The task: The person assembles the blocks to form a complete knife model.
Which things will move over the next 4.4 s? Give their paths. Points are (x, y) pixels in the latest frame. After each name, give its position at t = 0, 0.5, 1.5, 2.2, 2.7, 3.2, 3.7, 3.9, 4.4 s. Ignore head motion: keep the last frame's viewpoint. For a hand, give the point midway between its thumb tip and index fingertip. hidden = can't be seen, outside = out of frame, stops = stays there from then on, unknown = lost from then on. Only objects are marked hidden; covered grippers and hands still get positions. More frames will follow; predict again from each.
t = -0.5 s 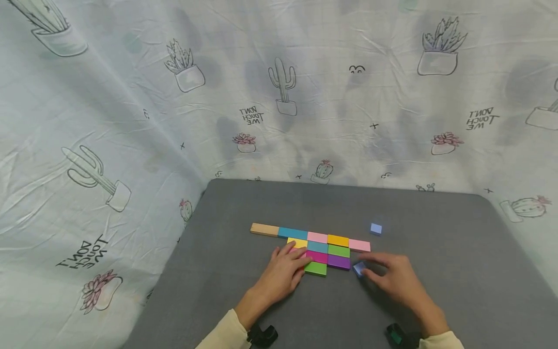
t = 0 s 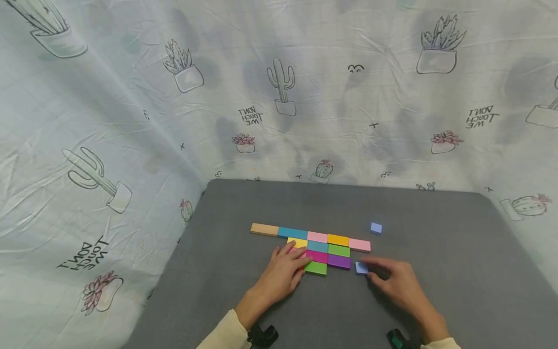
small light blue square block: (362, 268) (363, 262) (357, 254) stops
small light blue square block: (376, 228) (376, 228) (376, 228) (376, 228) (376, 228) (376, 228) (377, 229) (378, 230) (372, 245)
right hand: (363, 271) (366, 266) (359, 257) (358, 256) (380, 230) (380, 229) (381, 230) (383, 232) (376, 249)

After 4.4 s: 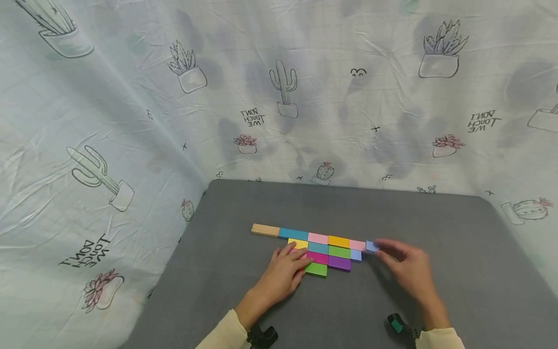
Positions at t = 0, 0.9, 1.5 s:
small light blue square block: (371, 247) (340, 270) hidden
right hand: (375, 251) (343, 273) unknown

